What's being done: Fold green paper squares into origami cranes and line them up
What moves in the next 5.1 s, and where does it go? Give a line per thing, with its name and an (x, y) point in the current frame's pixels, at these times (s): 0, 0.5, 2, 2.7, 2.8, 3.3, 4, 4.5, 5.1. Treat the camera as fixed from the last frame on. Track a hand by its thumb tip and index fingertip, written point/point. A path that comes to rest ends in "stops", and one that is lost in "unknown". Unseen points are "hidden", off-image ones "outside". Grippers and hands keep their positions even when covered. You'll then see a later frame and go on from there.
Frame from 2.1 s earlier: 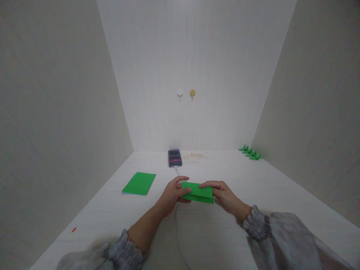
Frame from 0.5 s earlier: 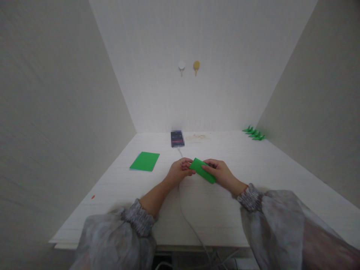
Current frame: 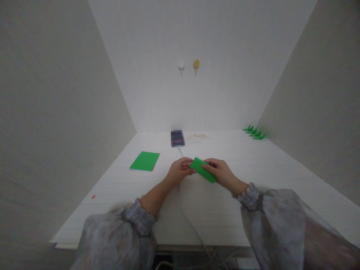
folded green paper: (202, 170) (203, 169) (204, 179) stops
left hand: (197, 172)/(193, 162) (197, 172)/(193, 162) (195, 179)/(196, 173) (195, 179)/(195, 173) (195, 179)/(195, 172) (195, 179)/(195, 172) (194, 179)/(196, 170) (198, 182)/(198, 170) (199, 181)/(199, 171)
right hand: (203, 165)/(200, 165) (203, 165)/(200, 165) (201, 175)/(198, 174) stops

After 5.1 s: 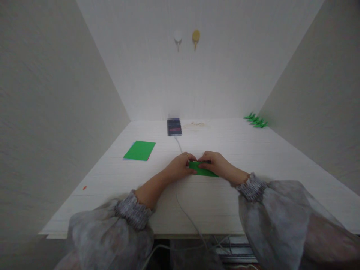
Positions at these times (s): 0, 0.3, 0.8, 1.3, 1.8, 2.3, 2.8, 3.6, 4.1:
folded green paper: (203, 170) (203, 169) (203, 169) (203, 170) (202, 169) (202, 169) (203, 170) (204, 168) (200, 159)
left hand: (196, 173)/(196, 161) (196, 173)/(197, 162) (197, 173)/(199, 163) (198, 173)/(201, 165) (198, 173)/(201, 164) (197, 173)/(201, 165) (197, 173)/(201, 165) (197, 173)/(201, 162) (200, 160)/(198, 159)
right hand: (199, 165)/(197, 164) (199, 165)/(196, 163) (200, 163)/(197, 165) (202, 163)/(199, 163) (203, 169)/(199, 166) (205, 168)/(199, 166) (207, 169)/(201, 167) (209, 167)/(205, 161) (206, 156)/(204, 152)

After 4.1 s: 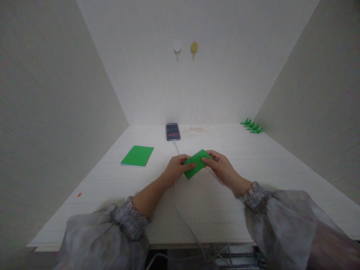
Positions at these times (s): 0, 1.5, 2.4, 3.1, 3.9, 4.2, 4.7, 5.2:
folded green paper: (197, 164) (194, 174) (194, 174) (195, 176) (199, 171) (199, 168) (201, 165) (203, 165)
left hand: (197, 165)/(194, 164) (200, 160)/(195, 164) (200, 161)/(196, 164) (197, 157)/(198, 164) (198, 162)/(198, 165) (198, 162)/(198, 166) (197, 163)/(197, 166) (198, 167)/(196, 167)
right hand: (202, 161)/(201, 157) (200, 169)/(201, 175) (200, 167)/(201, 173) (204, 159)/(206, 164) (207, 156)/(208, 161) (209, 154)/(209, 160) (212, 152)/(212, 158) (213, 151)/(214, 158)

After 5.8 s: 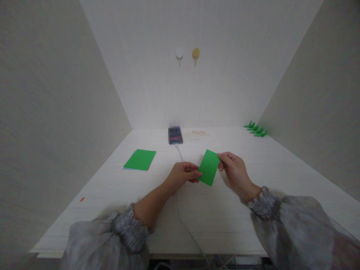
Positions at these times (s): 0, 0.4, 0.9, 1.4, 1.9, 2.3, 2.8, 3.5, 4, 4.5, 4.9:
folded green paper: (209, 167) (204, 171) (201, 164) (201, 166) (201, 167) (203, 165) (203, 170) (202, 171) (203, 164) (203, 159) (204, 159)
left hand: (202, 173)/(200, 170) (200, 166)/(200, 169) (197, 161)/(197, 164) (198, 163)/(198, 168) (198, 163)/(200, 168) (198, 164)/(199, 164) (197, 164)/(199, 161) (197, 161)/(198, 165) (202, 163)/(202, 165) (199, 160)/(199, 158) (198, 159)/(197, 157)
right hand: (218, 154)/(220, 160) (214, 157)/(213, 162) (208, 164)/(206, 169) (209, 165)/(207, 171) (208, 166)/(208, 174) (208, 165)/(204, 167) (209, 166)/(202, 162) (209, 168)/(202, 166) (213, 166)/(203, 162) (215, 165)/(205, 158) (215, 168)/(206, 159)

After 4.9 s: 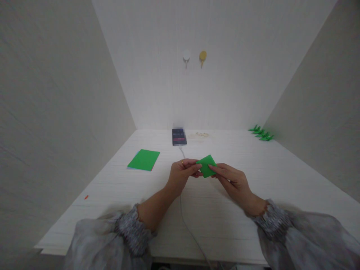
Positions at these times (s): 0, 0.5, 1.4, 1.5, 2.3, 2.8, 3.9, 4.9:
folded green paper: (207, 166) (208, 166) (208, 166) (208, 166) (212, 177) (212, 177) (211, 177) (207, 186)
left hand: (201, 166)/(201, 163) (200, 163)/(200, 163) (200, 164)/(200, 164) (199, 164)/(200, 164) (206, 174)/(206, 174) (206, 176)/(205, 175) (205, 174)/(205, 176) (208, 176)/(205, 175)
right hand: (218, 175)/(209, 167) (218, 176)/(208, 167) (219, 177)/(208, 168) (219, 177)/(209, 168) (215, 172)/(211, 170) (214, 173)/(212, 175) (216, 172)/(213, 176) (208, 177)/(208, 182)

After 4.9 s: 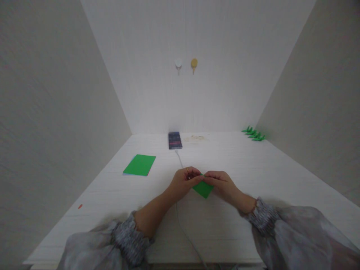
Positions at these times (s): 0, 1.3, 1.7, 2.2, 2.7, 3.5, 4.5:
folded green paper: (202, 187) (201, 188) (198, 186) (196, 180) (203, 185) (200, 186) (198, 182)
left hand: (203, 177)/(201, 177) (201, 178)/(198, 180) (197, 175)/(196, 178) (191, 170)/(191, 173) (196, 175)/(196, 179) (194, 176)/(196, 175) (196, 174)/(196, 175)
right hand: (203, 179)/(203, 184) (203, 178)/(204, 184) (204, 178)/(205, 182) (204, 171)/(203, 176) (204, 176)/(206, 181) (202, 177)/(205, 185) (202, 174)/(201, 175)

